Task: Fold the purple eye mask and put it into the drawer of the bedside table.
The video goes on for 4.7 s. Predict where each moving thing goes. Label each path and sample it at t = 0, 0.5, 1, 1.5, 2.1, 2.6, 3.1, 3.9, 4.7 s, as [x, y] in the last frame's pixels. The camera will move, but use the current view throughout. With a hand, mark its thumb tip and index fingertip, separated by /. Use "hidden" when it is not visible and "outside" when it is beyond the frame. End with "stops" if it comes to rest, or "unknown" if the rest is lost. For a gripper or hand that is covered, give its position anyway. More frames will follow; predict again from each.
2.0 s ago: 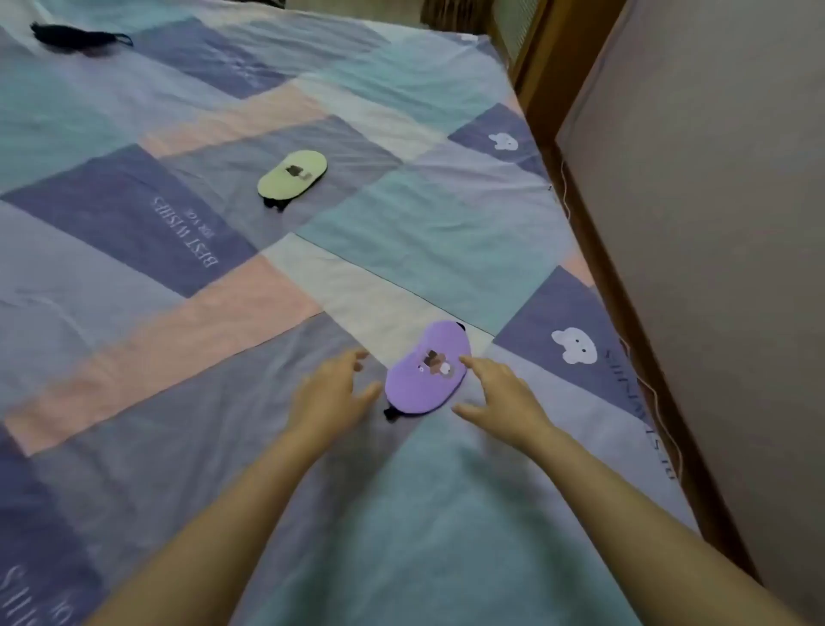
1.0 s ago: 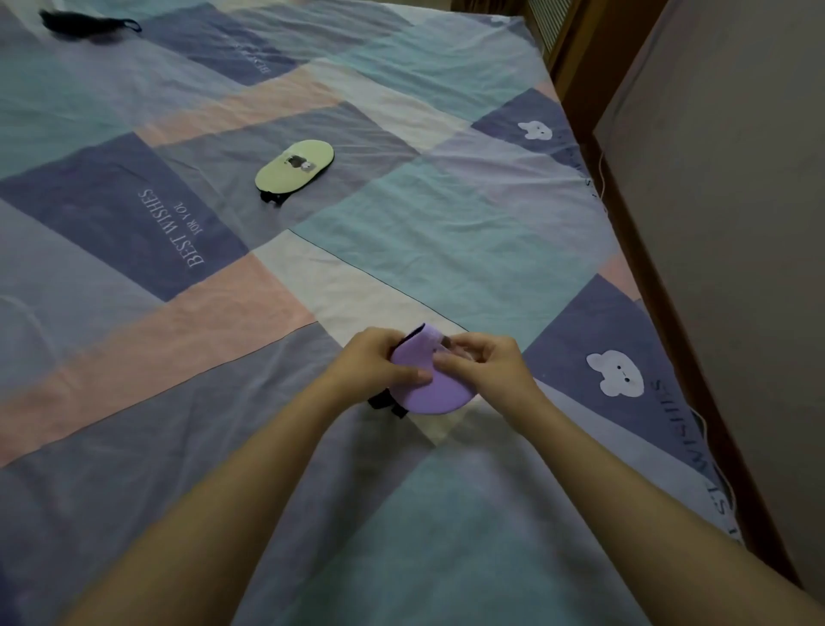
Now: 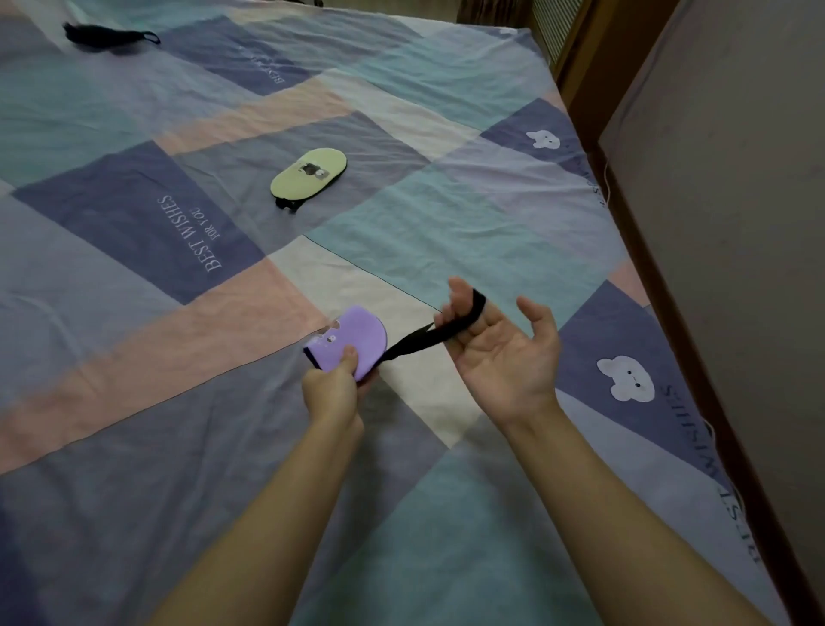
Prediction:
purple eye mask: [351, 341] [329, 333] [361, 344] [393, 379] [390, 374] [313, 345] hidden hidden hidden
left hand: [352, 348]/[344, 350] [329, 341]/[322, 335] [361, 351]/[350, 330] [392, 387]/[391, 368] [394, 378]/[383, 354] [250, 345]/[246, 330] unknown
right hand: [506, 296]/[449, 286] [399, 399]/[409, 440] [419, 355]/[434, 322] [390, 385]/[422, 329] [399, 361]/[406, 371] [349, 333]/[347, 339] unknown

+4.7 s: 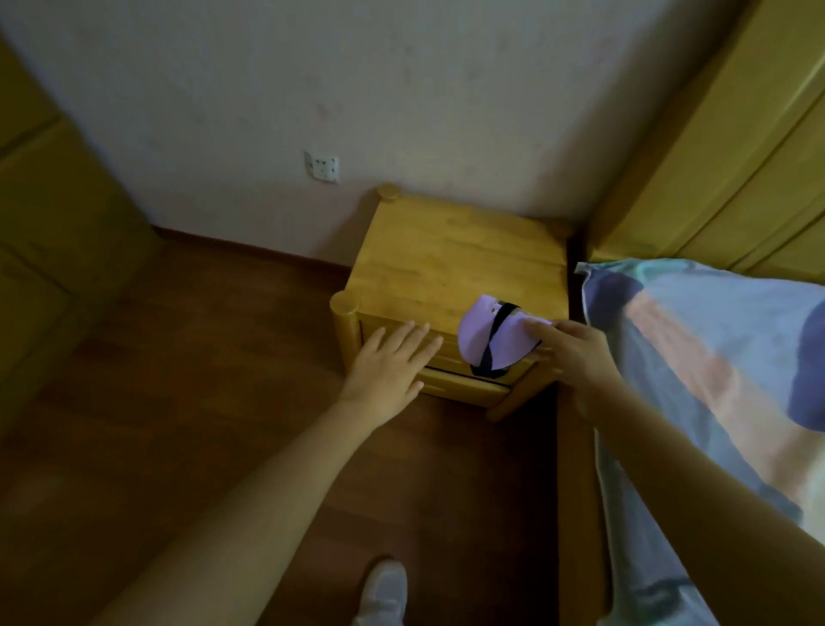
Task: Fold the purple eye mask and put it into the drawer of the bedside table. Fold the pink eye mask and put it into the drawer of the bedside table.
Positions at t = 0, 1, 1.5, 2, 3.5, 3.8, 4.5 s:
purple eye mask: [498, 336] [473, 327] [483, 352] [466, 403] [501, 386] hidden hidden
wooden bedside table drawer: [445, 354] [444, 354] [435, 393] [425, 417] [448, 399] [448, 399] hidden
left hand: [424, 376]/[439, 329] [437, 339]/[438, 341] [421, 399]/[424, 398] [395, 425]/[400, 417] unknown
right hand: [525, 321]/[525, 335] [493, 318]/[491, 322] [502, 346]/[499, 350] [486, 403]/[487, 398] [509, 424]/[495, 388] [638, 409]/[633, 381] outside

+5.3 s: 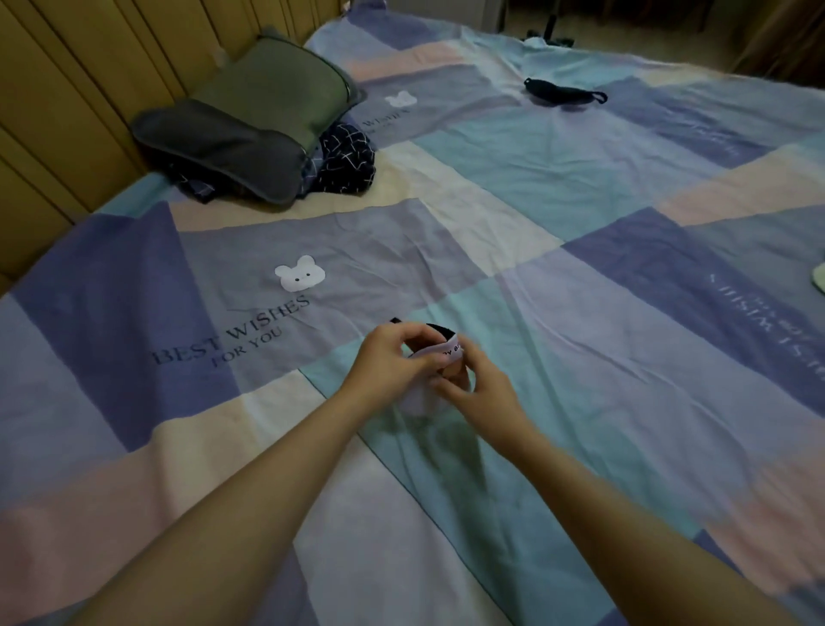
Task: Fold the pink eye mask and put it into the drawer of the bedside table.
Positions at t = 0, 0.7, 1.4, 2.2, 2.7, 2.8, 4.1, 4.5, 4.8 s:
pale pink capybara eye mask: [431, 368] [464, 311] [387, 299] [417, 304] [457, 318] [459, 323] [404, 371] [362, 309] [361, 304]
left hand: [453, 356]/[449, 347] [446, 307]/[439, 295] [383, 311]/[365, 317] [411, 316]/[388, 314] [442, 331]/[425, 311] [441, 339]/[428, 316] [357, 370]/[350, 340] [345, 312]/[343, 313] [347, 307]/[352, 311]
right hand: [432, 380]/[436, 335] [475, 333]/[513, 287] [538, 290]/[510, 300] [519, 319]/[523, 292] [463, 341]/[490, 282] [464, 342]/[496, 281] [408, 361]/[407, 333] [371, 369]/[389, 352] [340, 384]/[352, 348]

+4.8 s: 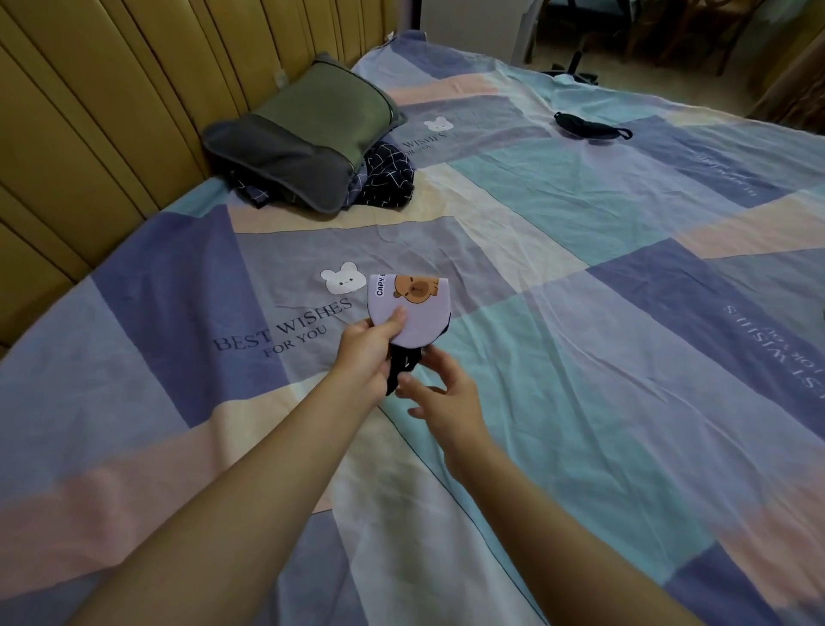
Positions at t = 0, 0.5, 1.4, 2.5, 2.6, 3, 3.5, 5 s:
pale pink capybara eye mask: [410, 308] [391, 319] [427, 319] [445, 346] [445, 345] [461, 350] [462, 331] [325, 383]
left hand: [404, 309]/[408, 313] [382, 325]/[374, 326] [417, 318]/[424, 313] [458, 353]/[443, 330] [461, 353]/[451, 330] [467, 355]/[465, 337] [459, 355]/[444, 309] [257, 384]/[249, 371]
right hand: [398, 376]/[408, 346] [514, 319]/[478, 302] [494, 333]/[484, 316] [452, 359]/[486, 314] [453, 358]/[482, 314] [453, 363]/[459, 335] [473, 341]/[477, 331] [355, 383]/[337, 349]

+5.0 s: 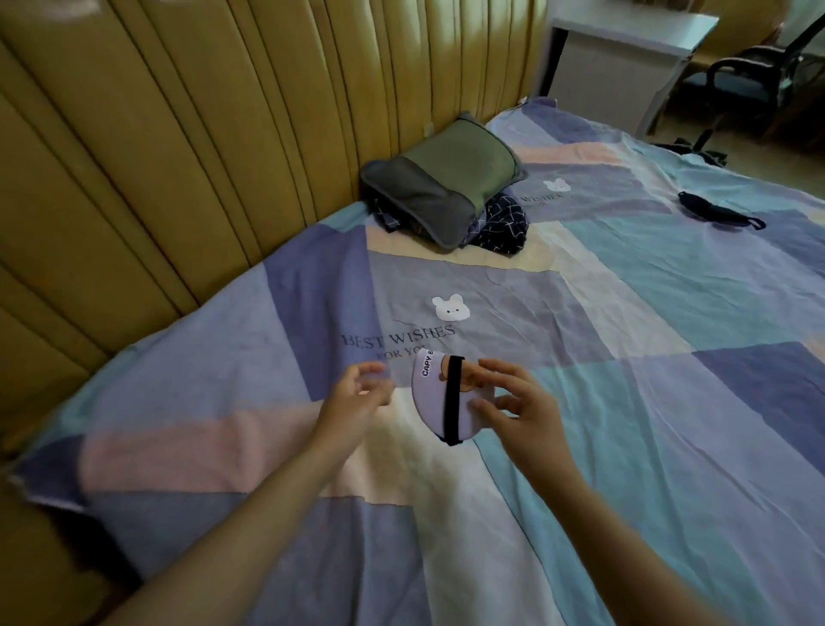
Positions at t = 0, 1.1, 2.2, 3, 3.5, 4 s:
pale pink capybara eye mask: [450, 394] outside outside outside stops
left hand: [392, 380]/[387, 367] outside outside outside outside outside
right hand: [474, 401]/[470, 368] outside outside outside outside outside

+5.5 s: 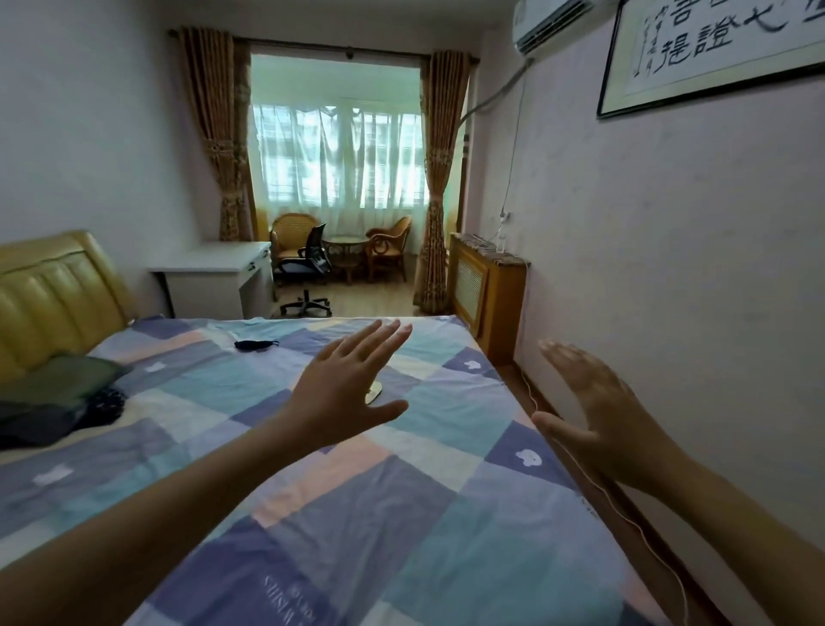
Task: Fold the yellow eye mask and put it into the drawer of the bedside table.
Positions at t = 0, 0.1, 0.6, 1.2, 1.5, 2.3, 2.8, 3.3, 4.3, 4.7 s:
yellow eye mask: [374, 391] [374, 391] [374, 391] [374, 391] [374, 391] [374, 391] [374, 391] [374, 391] [369, 395] [385, 378]
left hand: [409, 402]/[405, 321] [401, 397]/[398, 321] [531, 366]/[528, 310] [662, 347]/[642, 297] [634, 321]/[612, 279] [517, 307]/[500, 280] [462, 308]/[444, 290] [433, 323]/[417, 317] [389, 395]/[375, 397] [389, 376]/[374, 377]
right hand: [530, 414]/[542, 340] [531, 401]/[538, 334] [610, 360]/[600, 314] [716, 330]/[702, 288] [685, 308]/[677, 269] [527, 290]/[510, 270] [467, 294]/[449, 281] [432, 319]/[415, 313] [378, 396]/[356, 396] [383, 383]/[369, 380]

